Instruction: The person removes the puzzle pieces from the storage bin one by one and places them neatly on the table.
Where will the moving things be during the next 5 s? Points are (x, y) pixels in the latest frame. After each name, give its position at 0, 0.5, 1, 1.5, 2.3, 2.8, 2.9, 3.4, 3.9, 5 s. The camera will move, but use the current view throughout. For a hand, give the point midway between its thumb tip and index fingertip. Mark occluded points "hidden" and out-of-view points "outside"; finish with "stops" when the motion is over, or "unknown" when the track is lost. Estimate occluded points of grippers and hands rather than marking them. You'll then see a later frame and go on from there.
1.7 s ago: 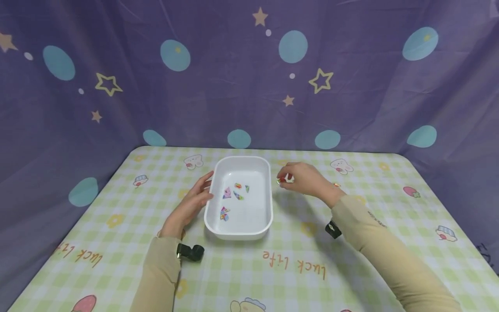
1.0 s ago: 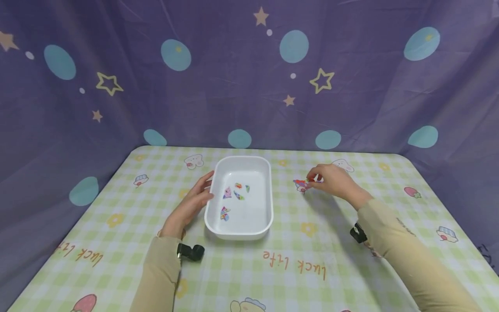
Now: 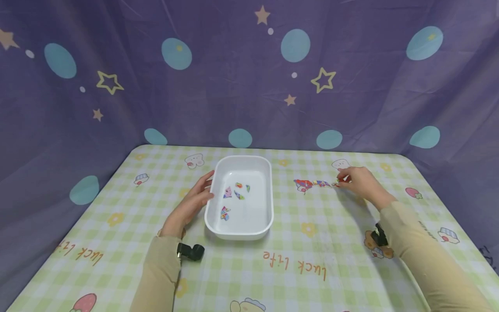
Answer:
red and green puzzle piece: (339, 180) (345, 183) (347, 184) stops
right hand: (332, 182) (340, 183) (341, 186) (339, 182) (307, 177) (284, 179) (280, 179) (258, 186) (239, 199) (217, 221)

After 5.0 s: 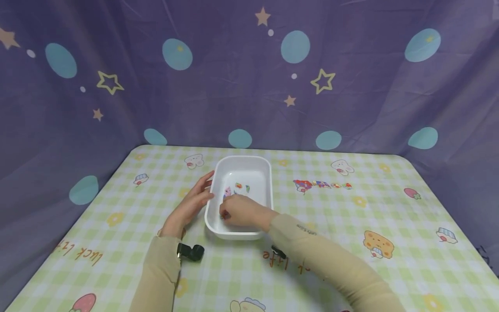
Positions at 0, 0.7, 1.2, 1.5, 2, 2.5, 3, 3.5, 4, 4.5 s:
blue and orange puzzle piece: hidden hidden hidden hidden (228, 217) (235, 212) (251, 197) (271, 184) (297, 180) (318, 180)
right hand: (217, 221) (219, 221) (220, 222) (222, 224) (223, 222) (229, 213) (244, 199) (264, 186) (291, 181) (312, 180)

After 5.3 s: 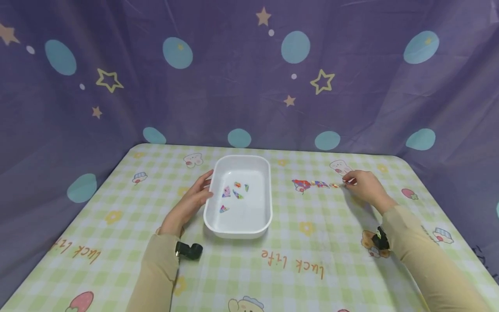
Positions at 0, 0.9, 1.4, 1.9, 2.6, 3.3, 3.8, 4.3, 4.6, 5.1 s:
blue and orange puzzle piece: (345, 182) (355, 186) stops
pink and blue triangular puzzle piece: (224, 209) (224, 209) (224, 209) (224, 209) (224, 209) (224, 209) (224, 209) (226, 210) (227, 210) (238, 202)
right hand: (340, 182) (349, 187) (334, 179) (299, 178) (254, 188) (225, 206) (217, 212) (222, 216) (224, 217) (233, 207)

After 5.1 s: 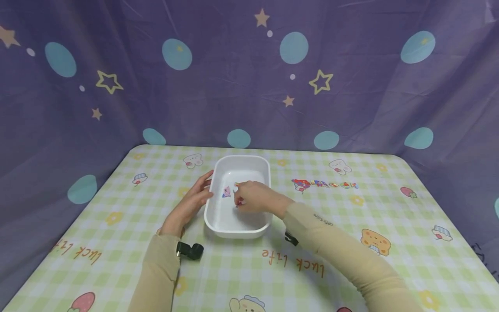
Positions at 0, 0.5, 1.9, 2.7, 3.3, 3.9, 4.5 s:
pink and blue triangular puzzle piece: (239, 202) (260, 184) (302, 194) hidden hidden (303, 196) (303, 196)
right hand: (233, 207) (253, 186) (295, 195) (280, 185) (249, 181) (233, 193) (232, 197)

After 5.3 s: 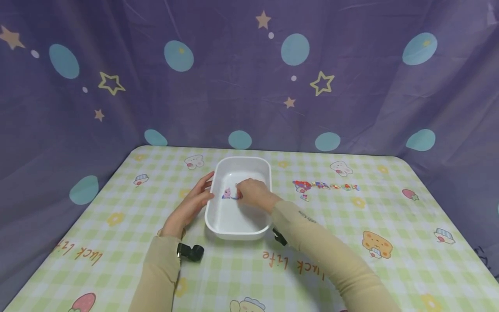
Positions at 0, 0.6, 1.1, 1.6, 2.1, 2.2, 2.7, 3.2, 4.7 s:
long green and blue puzzle piece: (235, 197) (237, 196) (239, 196) (257, 184) (290, 184) (297, 185) (313, 193) (316, 196) hidden
right hand: (235, 198) (236, 197) (238, 199) (256, 186) (287, 186) (292, 188) (308, 194) (313, 196) (256, 179)

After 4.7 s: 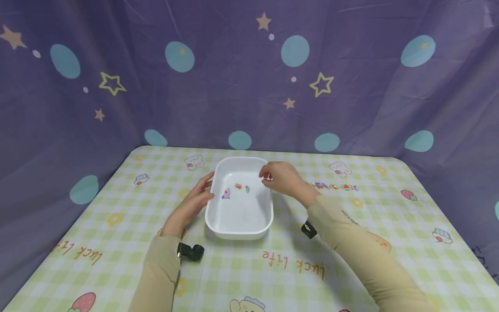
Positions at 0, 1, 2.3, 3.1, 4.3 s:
small green puzzle piece: (247, 189) (247, 188) (250, 186) (270, 176) (318, 185)
right hand: (256, 179) (243, 189) (245, 187) (265, 177) (314, 188)

